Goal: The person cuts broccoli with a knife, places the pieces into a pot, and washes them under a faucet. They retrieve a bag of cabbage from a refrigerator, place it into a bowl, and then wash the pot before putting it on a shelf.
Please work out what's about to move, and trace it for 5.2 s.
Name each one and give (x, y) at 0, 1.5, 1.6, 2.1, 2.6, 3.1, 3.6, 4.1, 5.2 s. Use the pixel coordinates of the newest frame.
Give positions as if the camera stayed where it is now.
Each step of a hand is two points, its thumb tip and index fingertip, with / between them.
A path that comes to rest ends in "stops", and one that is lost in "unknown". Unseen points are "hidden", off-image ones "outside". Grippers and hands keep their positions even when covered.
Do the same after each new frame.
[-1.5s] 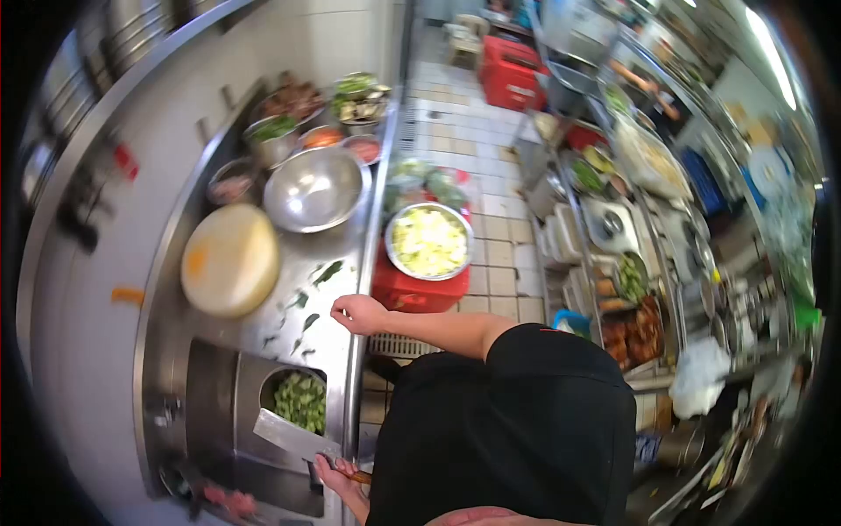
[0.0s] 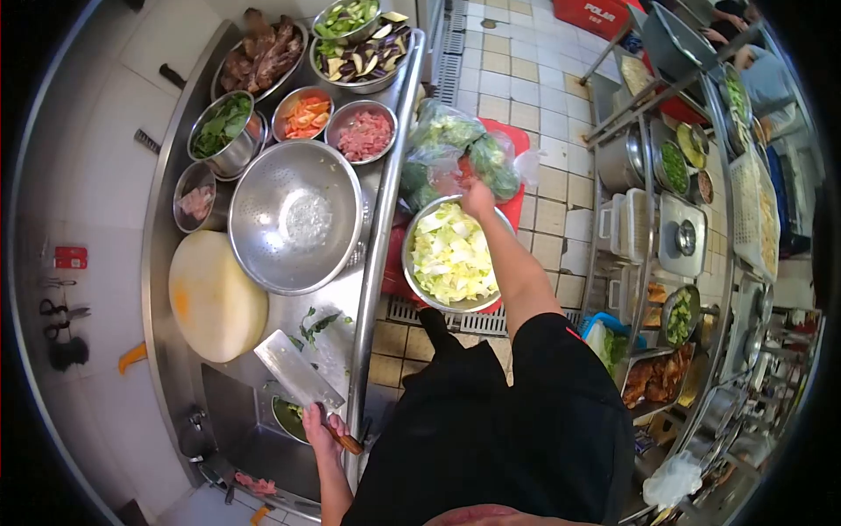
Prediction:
cleaver with wooden handle: (304, 375) (258, 475) (262, 481) (279, 476) (286, 473) (286, 465) (292, 455) (280, 492) (281, 469)
broccoli head: hidden hidden hidden (467, 171) (457, 171) (453, 186) (279, 406) (277, 453) (272, 428)
left hand: (307, 401)/(316, 406) (269, 481)/(278, 481) (274, 486)/(282, 486) (298, 486)/(304, 487) (297, 483)/(305, 484) (302, 476)/(309, 476) (308, 475)/(309, 474) (299, 505)/(302, 504) (298, 486)/(301, 484)
right hand: (465, 185)/(465, 182) (455, 187)/(456, 189) (457, 183)/(460, 183) (459, 180)/(466, 174) (454, 177)/(471, 167) (473, 186)/(457, 193) (283, 397)/(287, 408) (277, 445)/(282, 454) (265, 420)/(274, 421)

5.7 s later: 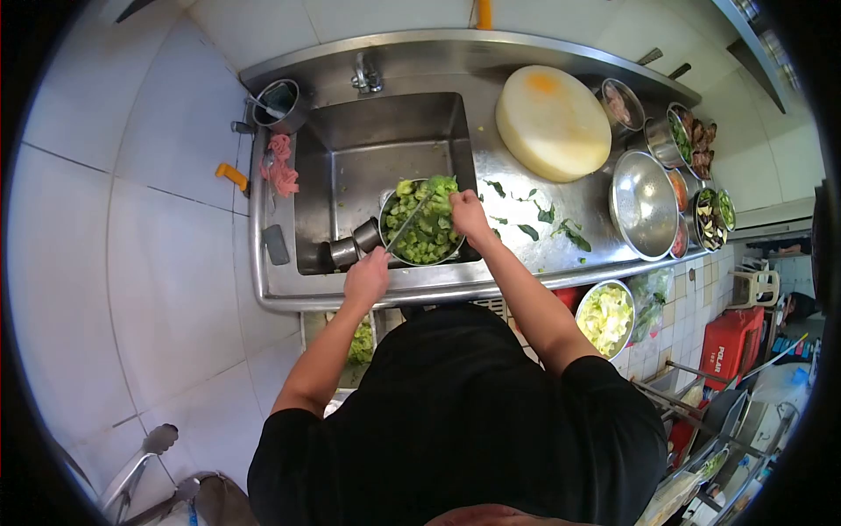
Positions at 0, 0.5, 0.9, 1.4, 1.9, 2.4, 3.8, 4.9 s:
cleaver with wooden handle: (405, 226) (406, 221) (405, 209) (408, 214) (414, 209) (412, 215) (276, 329) (324, 217)
left hand: (387, 251)/(380, 254) (385, 254)/(378, 258) (385, 242)/(380, 246) (390, 249)/(385, 251) (391, 242)/(387, 245) (391, 249)/(385, 251) (288, 349)/(297, 352) (318, 257)/(321, 263)
right hand: (451, 187)/(456, 196) (443, 197)/(457, 196) (447, 205)/(465, 196) (444, 211)/(457, 200) (449, 211)/(455, 199) (453, 222)/(450, 213) (357, 202)/(358, 194) (583, 195)/(579, 194)

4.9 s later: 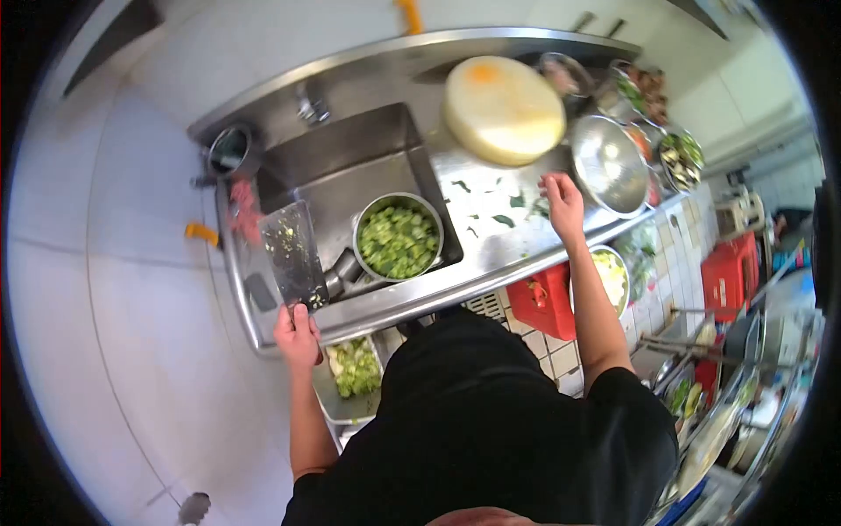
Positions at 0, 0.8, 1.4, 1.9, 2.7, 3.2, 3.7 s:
cleaver with wooden handle: (296, 259) (442, 155) (432, 101) (505, 104) stops
pile of green leaf scraps: (510, 208) (510, 208) (510, 208) (492, 210) hidden hidden (345, 382)
left hand: (299, 301)/(303, 306) (449, 180)/(450, 178) (421, 131)/(422, 117) (483, 118)/(479, 104) (502, 221)/(491, 204) (393, 238)/(411, 229) (297, 418)/(295, 415)
right hand: (548, 176)/(544, 175) (597, 236)/(601, 231) (557, 220)/(569, 203) (494, 238)/(504, 185) (493, 207)/(499, 212) (419, 240)/(420, 239) (316, 358)/(306, 352)

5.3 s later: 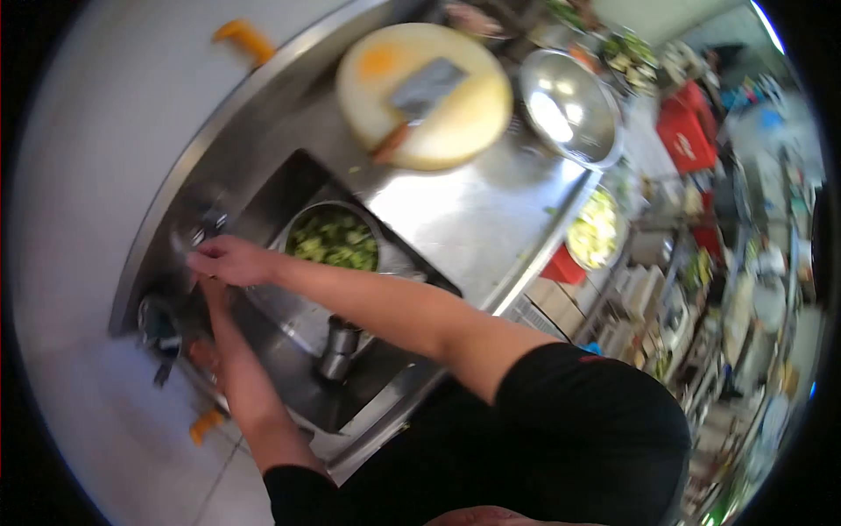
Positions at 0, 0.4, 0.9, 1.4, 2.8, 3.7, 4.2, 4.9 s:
clear plastic bag of broccoli: (616, 172) (616, 172) (616, 172) (616, 172) (629, 160) (635, 162) (648, 112) (660, 68)
steel pot of broccoli pieces: (332, 242) (332, 242) (347, 267) (359, 267) hidden hidden hidden hidden
chrome swivel faucet: (192, 238) (203, 242) (223, 250) (223, 250) (223, 250) hidden hidden hidden
left hand: (217, 244)/(220, 242) (284, 275)/(292, 271) (280, 246)/(287, 240) (350, 282)/(326, 284) (637, 180)/(633, 167) (642, 150)/(633, 155) (655, 108)/(647, 109) (664, 67)/(661, 65)
right hand: (194, 249)/(201, 269) (254, 252)/(264, 257) (360, 237)/(364, 228) (590, 361)/(594, 359) (642, 178)/(640, 176) (695, 154)/(693, 158) (692, 142)/(689, 147) (710, 120)/(708, 124)

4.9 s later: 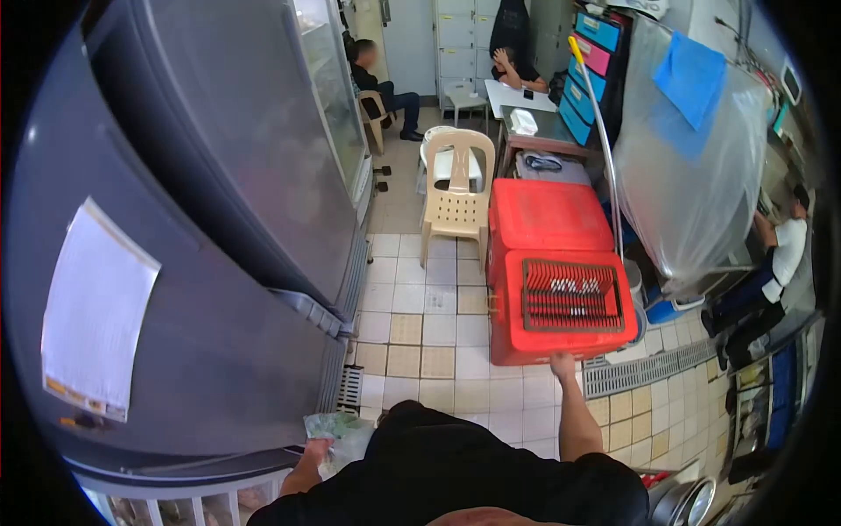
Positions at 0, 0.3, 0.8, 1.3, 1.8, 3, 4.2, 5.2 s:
clear plastic bag of broccoli: (340, 438) (353, 374) (364, 274) (394, 221) (388, 189) (376, 118) (374, 178) (381, 157)
glass refrigerator door: (334, 99) (334, 99) (331, 71) (334, 72) (397, 51) (450, 159) stops
plastic bag of pale cabbage: hidden hidden hidden hidden (342, 140) (342, 140) (340, 153) (469, 202)
left hand: (335, 443)/(333, 436) (351, 389)/(348, 385) (351, 277)/(354, 280) (383, 227)/(385, 229) (387, 194)/(384, 197) (378, 109)/(377, 112) (376, 189)/(375, 189) (375, 170)/(374, 170)
right hand: (550, 349)/(552, 354) (442, 155)/(444, 146) (304, 30)/(299, 21) (306, 31)/(305, 25) (399, 41)/(403, 29) (396, 123)/(396, 124) (344, 151)/(349, 148) (473, 202)/(479, 205)

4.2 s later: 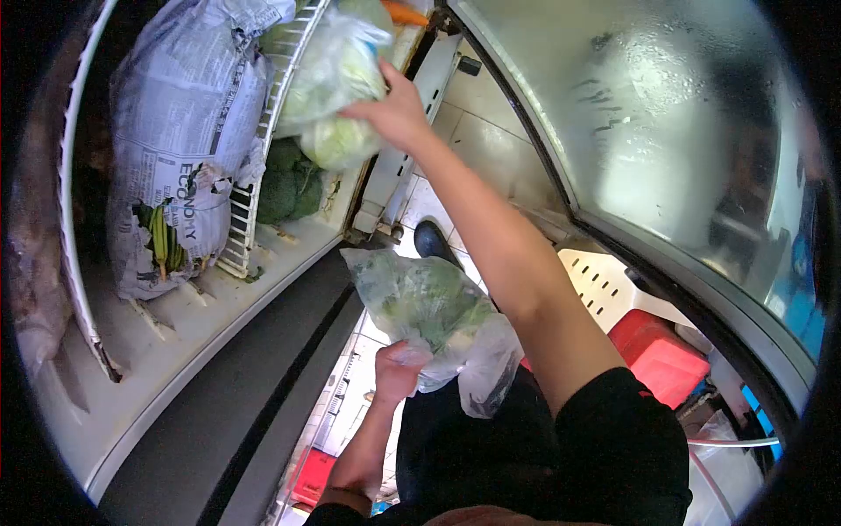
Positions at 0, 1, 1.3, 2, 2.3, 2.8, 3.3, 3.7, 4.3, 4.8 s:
clear plastic bag of broccoli: (431, 316) (477, 278) (478, 237) (353, 52) (349, 57) (337, 93) (339, 91) (333, 90) (343, 67) (341, 63)
plastic bag of pale cabbage: (334, 92) (603, 314) (604, 310) (604, 310) (604, 310) hidden hidden hidden hidden (608, 310)
left hand: (426, 353)/(424, 345) (445, 296)/(443, 294) (444, 238)/(438, 248) (349, 132)/(326, 120) (314, 136)/(281, 136) (308, 113)/(277, 112) (296, 96)/(273, 93) (316, 110)/(296, 110) (306, 84)/(289, 82) (343, 125)/(288, 117)
right hand: (340, 110)/(376, 56) (602, 342)/(608, 335) (556, 324)/(570, 290) (331, 117)/(336, 107) (326, 90)/(334, 82) (305, 29)/outside outside outside (315, 22)/(324, 2) (586, 315)/(632, 316)

